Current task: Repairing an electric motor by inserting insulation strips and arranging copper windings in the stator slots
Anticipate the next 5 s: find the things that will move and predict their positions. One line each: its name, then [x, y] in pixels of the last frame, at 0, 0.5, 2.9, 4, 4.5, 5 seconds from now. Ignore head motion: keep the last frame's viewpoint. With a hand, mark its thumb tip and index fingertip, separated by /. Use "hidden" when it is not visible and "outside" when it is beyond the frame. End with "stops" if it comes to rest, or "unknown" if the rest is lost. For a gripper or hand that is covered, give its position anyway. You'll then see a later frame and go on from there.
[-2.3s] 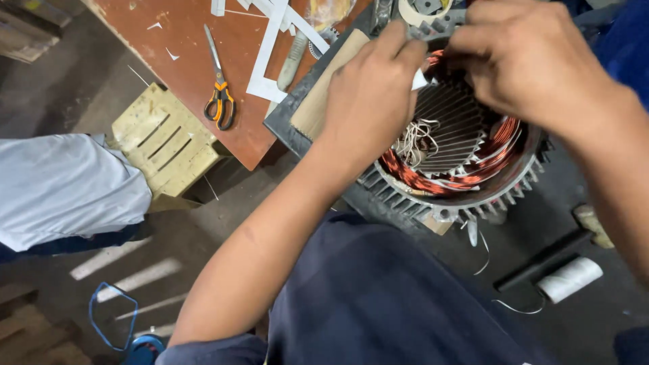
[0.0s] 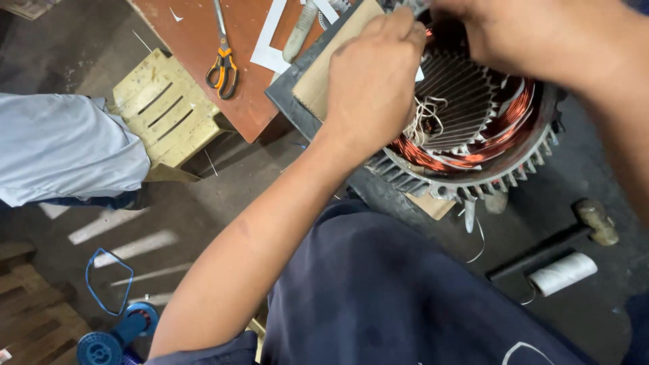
left hand: [395, 60]/[408, 51] [407, 79]/[410, 49] [409, 63]/[404, 49] [394, 54]/[406, 33] [412, 65]/[411, 40] [382, 52]/[408, 35]
right hand: [487, 32]/[454, 30] [498, 34]/[482, 23] unknown

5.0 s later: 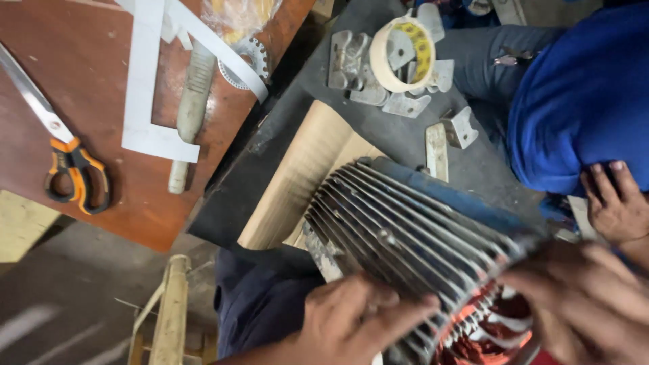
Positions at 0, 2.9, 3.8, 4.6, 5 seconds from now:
bunch of white insulation papers: hidden outside [454, 309] [435, 302] [440, 313]
white insulation paper piece: hidden [475, 252] [460, 248] hidden hidden
left hand: [410, 342]/[431, 302] outside [432, 312]/[478, 290] [430, 297]/[445, 293] [452, 306]/[451, 295]
right hand: [527, 312]/[502, 275] [479, 245]/[473, 243] [497, 247]/[461, 235] [481, 239]/[465, 241] [481, 241]/[460, 236]

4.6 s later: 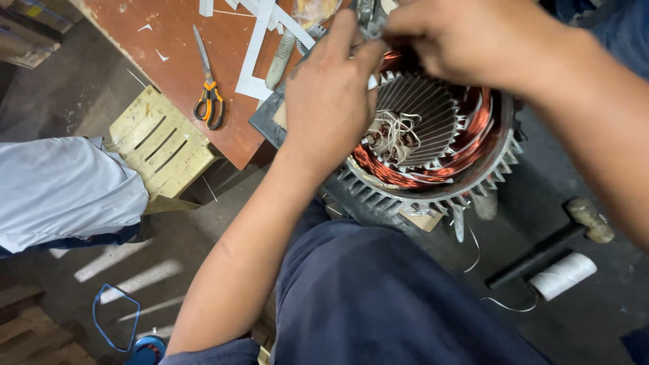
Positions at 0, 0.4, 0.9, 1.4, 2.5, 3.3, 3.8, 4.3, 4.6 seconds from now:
bunch of white insulation papers: [372, 83] [370, 82] hidden hidden hidden hidden [282, 49] [301, 35] [357, 23]
left hand: [369, 80]/[371, 59] [376, 70]/[372, 55] [377, 64]/[378, 56] [386, 69]/[390, 62] [349, 77]/[377, 47] [379, 92]/[387, 51] [318, 38]/[332, 46] [339, 28]/[360, 29] [393, 22]/outside
right hand: [422, 42]/[406, 42] [419, 40]/[394, 29] [438, 50]/[424, 42] [449, 53]/[432, 48] [470, 37]/[465, 16] [423, 94]/[417, 57] [520, 93]/[520, 85] [495, 9]/[492, 16] [482, 6]/[478, 0]

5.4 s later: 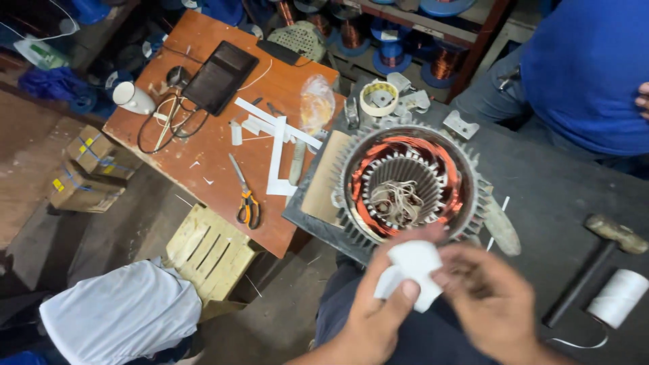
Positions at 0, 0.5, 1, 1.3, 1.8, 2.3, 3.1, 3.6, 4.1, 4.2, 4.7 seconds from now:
bunch of white insulation papers: [393, 282] [346, 220] [321, 162] [295, 166] [316, 207] [339, 162] [372, 95] [338, 72] hidden hidden hidden
white insulation paper piece: [418, 264] [378, 220] [404, 209] [463, 203] [430, 191] [507, 152] [489, 211] [494, 249] [516, 265] [511, 266] [545, 238]
masking tape roll: [379, 98] [379, 98] [379, 98] [379, 98] [379, 98] [379, 98] [379, 98] [379, 98] [372, 83] stops
left hand: [408, 283]/[424, 242] [367, 217]/[368, 215] [324, 164]/[346, 140] [308, 156]/[315, 162] [325, 186]/[338, 193] [337, 149]/[340, 138] [370, 97]/[400, 94] [354, 68]/[359, 64] [378, 106]/[378, 73] [378, 112]/[385, 74] [381, 134]/[405, 86]
right hand: [435, 280]/[440, 254] [394, 215]/[398, 217] [415, 217]/[426, 199] [476, 202]/[486, 195] [444, 185]/[446, 182] [509, 162]/[514, 163] [484, 214]/[485, 208] [493, 255]/[502, 259] [527, 270]/[544, 280] [524, 271]/[542, 280] [550, 242]/[570, 240]

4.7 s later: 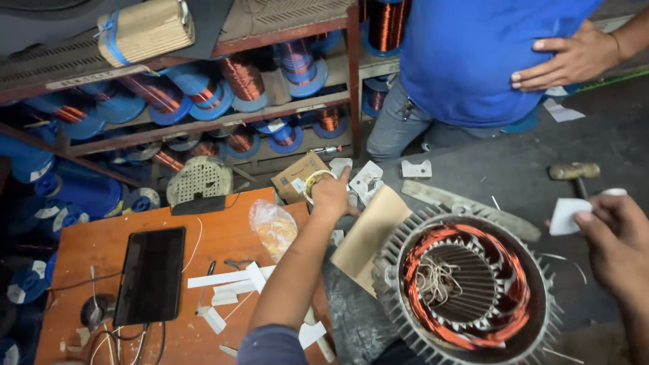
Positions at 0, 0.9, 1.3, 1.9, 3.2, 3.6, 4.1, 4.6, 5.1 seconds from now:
bunch of white insulation papers: hidden hidden hidden hidden [367, 358] [351, 334] hidden hidden hidden
white insulation paper piece: [570, 216] hidden hidden hidden [466, 243] hidden hidden hidden hidden
masking tape roll: [319, 187] [326, 191] [327, 202] [338, 212] stops
bunch of flat metal brackets: [366, 180] [368, 188] [377, 182] [482, 178] [498, 185] stops
notched metal angle bracket: [416, 168] [416, 168] [427, 164] [528, 171] [534, 180] stops
left hand: [360, 217]/[347, 167] [360, 202]/[356, 173] [355, 219]/[354, 208] [354, 228]/[363, 222] [370, 336]/[376, 331] [372, 328]/[374, 318] [436, 232]/[438, 221] [446, 226]/[451, 229] [429, 231]/[436, 222]
right hand: [577, 217]/[588, 206] [377, 210]/[358, 173] [387, 208]/[372, 169] [464, 200]/[493, 176] [474, 236]/[478, 239] [471, 229]/[472, 235] [458, 219]/[456, 227] [473, 221]/[478, 226] [462, 218]/[456, 219]

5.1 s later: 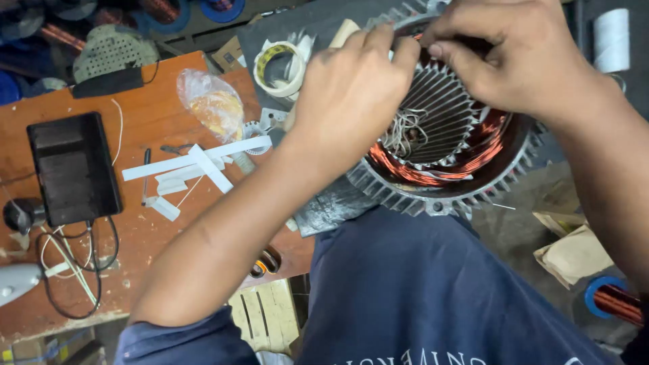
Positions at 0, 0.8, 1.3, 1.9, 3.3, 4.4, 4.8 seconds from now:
bunch of white insulation papers: hidden [405, 86] [396, 143] [381, 246] hidden [329, 179] [337, 142]
white insulation paper piece: hidden hidden hidden [406, 217] hidden hidden [498, 48]
left hand: [389, 61]/[399, 46] [376, 78]/[395, 51] [376, 91]/[378, 56] [398, 243]/[404, 196] [359, 131]/[352, 121] [330, 140]/[333, 123] [376, 134]/[350, 106]
right hand: [435, 39]/[427, 42] [449, 43]/[420, 45] [502, 27]/[479, 4] [413, 225]/[422, 194] [428, 87]/[412, 93] [448, 100]/[390, 73] [513, 30]/[496, 35]

